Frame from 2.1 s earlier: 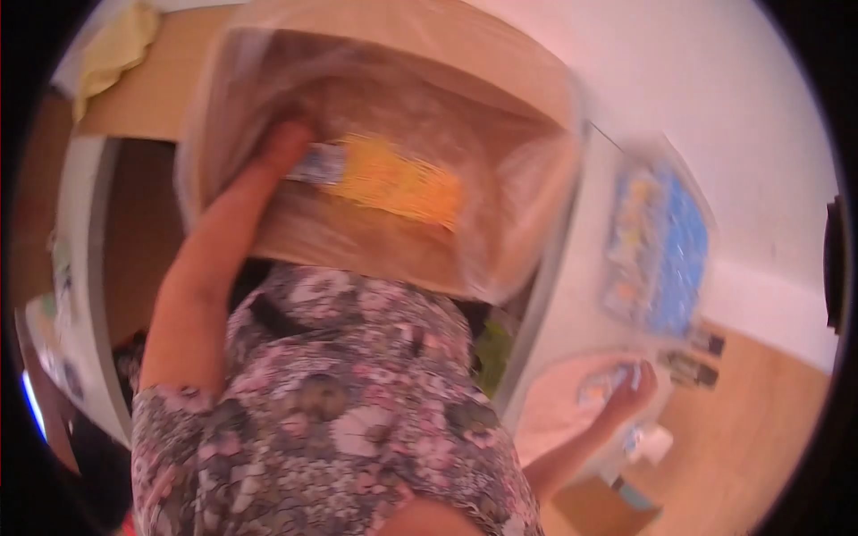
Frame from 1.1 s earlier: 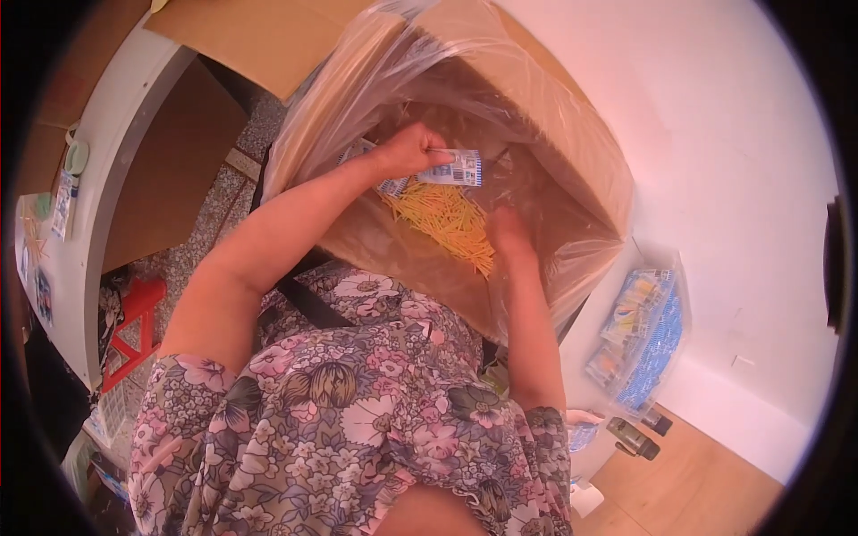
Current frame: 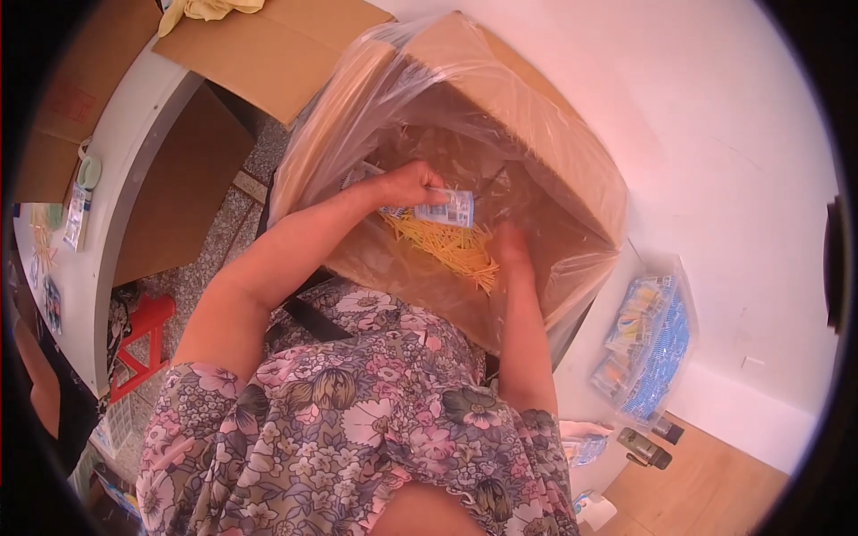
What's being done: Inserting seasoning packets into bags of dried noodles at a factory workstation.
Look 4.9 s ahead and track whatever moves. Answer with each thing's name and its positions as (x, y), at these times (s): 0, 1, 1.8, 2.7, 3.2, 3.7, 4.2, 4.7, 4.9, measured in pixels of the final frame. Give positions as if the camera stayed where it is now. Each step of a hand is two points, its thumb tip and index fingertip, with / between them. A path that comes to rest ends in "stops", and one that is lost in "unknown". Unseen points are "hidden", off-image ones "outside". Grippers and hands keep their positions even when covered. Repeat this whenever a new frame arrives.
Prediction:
blue and white plastic pouch: (444, 208) (453, 243) (456, 246) (453, 217) (455, 232) (477, 270) (497, 298) (488, 294) (486, 276)
bunch of yellow sticks: hidden (468, 212) hidden (462, 187) (470, 202) (503, 238) hidden hidden hidden
left hand: (445, 205)/(439, 207) (448, 237)/(457, 234) (459, 244)/(463, 238) (451, 212)/(456, 207) (453, 225)/(459, 220) (478, 266)/(485, 260) (495, 288)/(488, 283) (488, 292)/(476, 288) (488, 275)/(476, 273)
right hand: (496, 240)/(494, 235) (471, 218)/(471, 221) (468, 209)/(471, 214) (464, 258)/(468, 257) (479, 229)/(476, 234) (504, 235)/(504, 237) (510, 260)/(508, 253) (496, 239)/(505, 254) (503, 243)/(510, 256)

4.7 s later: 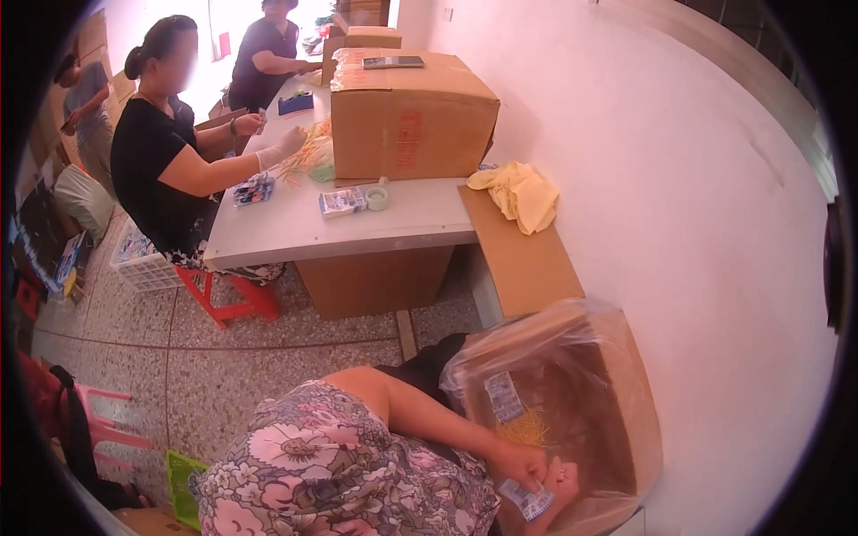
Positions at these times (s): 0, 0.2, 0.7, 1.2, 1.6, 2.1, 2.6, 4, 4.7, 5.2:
blue and white plastic pouch: (527, 496) (534, 484) (547, 443) (549, 465) (565, 465) outside outside stops
blue and white plastic pouch: hidden hidden hidden hidden hidden (508, 406) (503, 410) (562, 416) (561, 421) (522, 456)
bunch of yellow sticks: hidden hidden (546, 493) (577, 474) (570, 464) outside hidden hidden hidden hidden
left hand: (530, 492)/(523, 487) (539, 481)/(531, 477) (553, 437)/(549, 439) (550, 456)/(555, 456) (561, 458)/(559, 464) (512, 407)/(516, 400) (501, 405)/(521, 401) (566, 405)/(565, 409) (561, 418)/(565, 419) (524, 449)/(526, 451)
right hand: (558, 463)/(557, 477) (560, 470)/(557, 482) (562, 480)/(558, 489) (597, 455)/(590, 469) (595, 462)/(602, 461) outside unknown

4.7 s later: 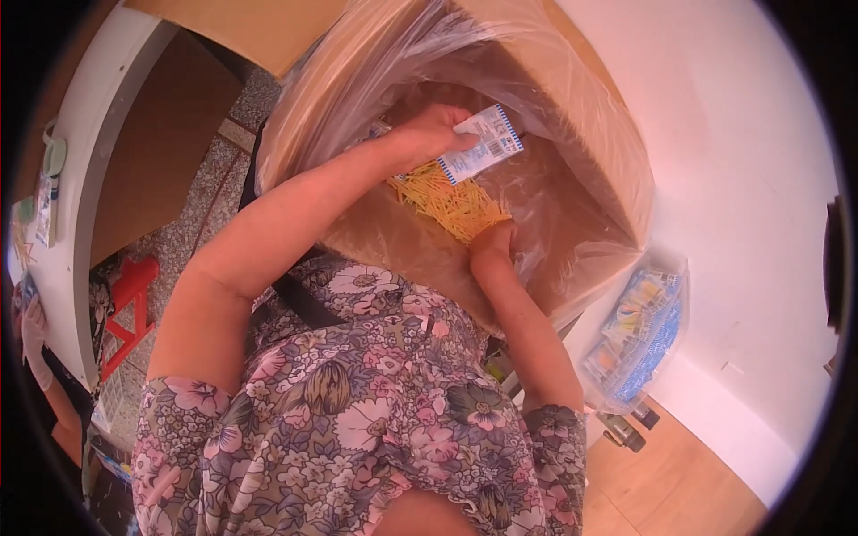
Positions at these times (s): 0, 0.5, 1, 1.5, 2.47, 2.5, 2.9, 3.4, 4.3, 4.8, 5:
blue and white plastic pouch: (480, 143) (456, 211) (458, 253) (470, 243) (487, 275) (485, 274) (456, 213) (508, 294) (511, 221) (512, 204) (513, 223)
bunch of yellow sticks: hidden hidden (479, 219) (495, 210) (525, 233) (523, 233) (459, 256) (541, 237) (552, 225) (549, 268) (552, 248)
left hand: (479, 140)/(484, 135) (453, 203)/(457, 201) (457, 247)/(456, 246) (463, 233)/(469, 232) (499, 263)/(508, 258) (498, 263)/(507, 259) (454, 216)/(462, 214) (503, 276)/(516, 275) (510, 223)/(511, 221) (500, 204)/(501, 201) (502, 222)/(508, 216)
right hand: (491, 247)/(492, 244) (504, 228)/(503, 224) (489, 231)/(492, 217) (504, 220)/(506, 208) (522, 219)/(527, 221) (520, 219)/(527, 223) (470, 225)/(474, 231) (540, 232)/(539, 236) (528, 215)/(533, 222) (561, 234)/(558, 248) (569, 213)/(568, 227)

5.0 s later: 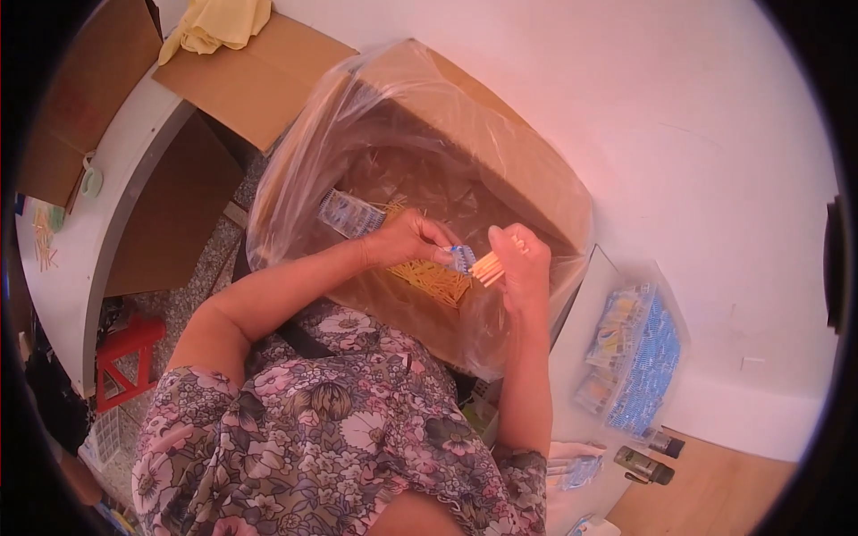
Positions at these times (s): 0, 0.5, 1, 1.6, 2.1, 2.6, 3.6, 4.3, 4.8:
blue and white plastic pouch: (457, 259) (453, 251) (479, 279) (556, 479) (552, 473) stops
blue and white plastic pouch: hidden hidden hidden hidden (360, 219) (357, 218) (424, 194) (426, 203) (421, 196)
bunch of yellow sticks: (488, 268) (468, 246) (468, 281) hidden hidden hidden hidden hidden hidden
left hand: (447, 259)/(453, 254) (446, 255)/(450, 254) (438, 245)/(440, 248) (421, 221)/(424, 216) (349, 212)/(358, 191) (350, 193)/(352, 193) (421, 189)/(419, 197) (421, 198)/(417, 203) (419, 190)/(417, 198)
right hand: (496, 233)/(499, 247) (470, 222)/(479, 233) (490, 294)/(497, 283) (570, 481)/(584, 476) (601, 447)/(604, 443) (618, 432)/(623, 428) (443, 276)/(449, 275) (448, 280)/(451, 278) (479, 193)/(475, 196)

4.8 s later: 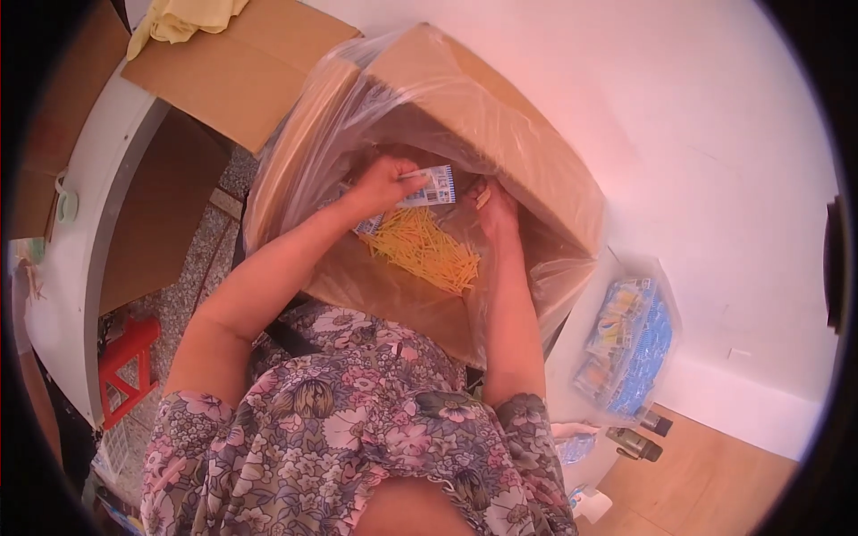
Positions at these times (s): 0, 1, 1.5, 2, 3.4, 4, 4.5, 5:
blue and white plastic pouch: (426, 186) (447, 269) (448, 238) (451, 250) (555, 453) (564, 449) (564, 449) hidden
blue and white plastic pouch: hidden hidden hidden hidden (360, 212) (364, 209) (388, 229) (365, 211)
bunch of yellow sticks: (483, 197) (483, 240) (488, 276) (475, 241) (544, 456) hidden hidden hidden
left hand: (425, 181)/(422, 189) (446, 264)/(447, 260) (433, 239)/(438, 234) (441, 242)/(444, 242) (347, 206)/(368, 179) (371, 181)/(368, 177) (412, 220)/(413, 209) (361, 194)/(367, 193)
right hand: (484, 178)/(479, 180) (472, 229)/(475, 236) (491, 250)/(493, 263) (473, 221)/(482, 231) (587, 436)/(594, 432) (606, 421)/(607, 419) (409, 236)/(415, 223) (397, 222)/(401, 200)

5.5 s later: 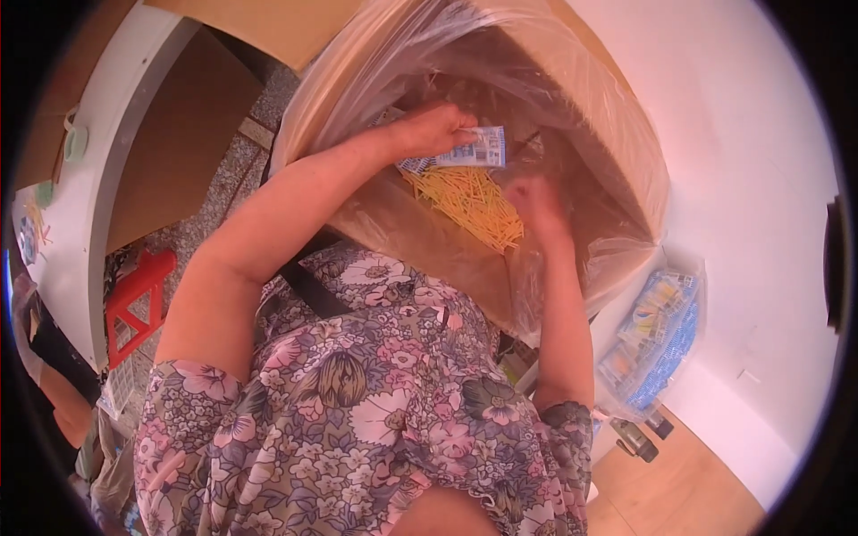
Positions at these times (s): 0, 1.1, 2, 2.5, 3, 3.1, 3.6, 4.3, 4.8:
blue and white plastic pouch: (472, 146) (474, 144) (469, 147) (469, 146) (475, 202) (476, 218) (498, 238) (498, 210) (505, 224)
bunch of yellow sticks: hidden hidden hidden (546, 167) (530, 164) (524, 169) (533, 190) (570, 242) (549, 224)
left hand: (472, 140)/(464, 140) (473, 140)/(466, 135) (467, 141)/(468, 136) (468, 139)/(461, 137) (482, 191)/(479, 194) (485, 209)/(479, 209) (503, 234)/(502, 234) (499, 207)/(496, 206) (498, 226)/(504, 220)
right hand: (508, 192)/(507, 188) (511, 210)/(512, 206) (493, 215)/(494, 213) (529, 161)/(524, 172) (549, 139)/(531, 145) (549, 144)/(525, 149) (517, 179)/(513, 163) (579, 217)/(577, 233) (544, 199)/(550, 216)

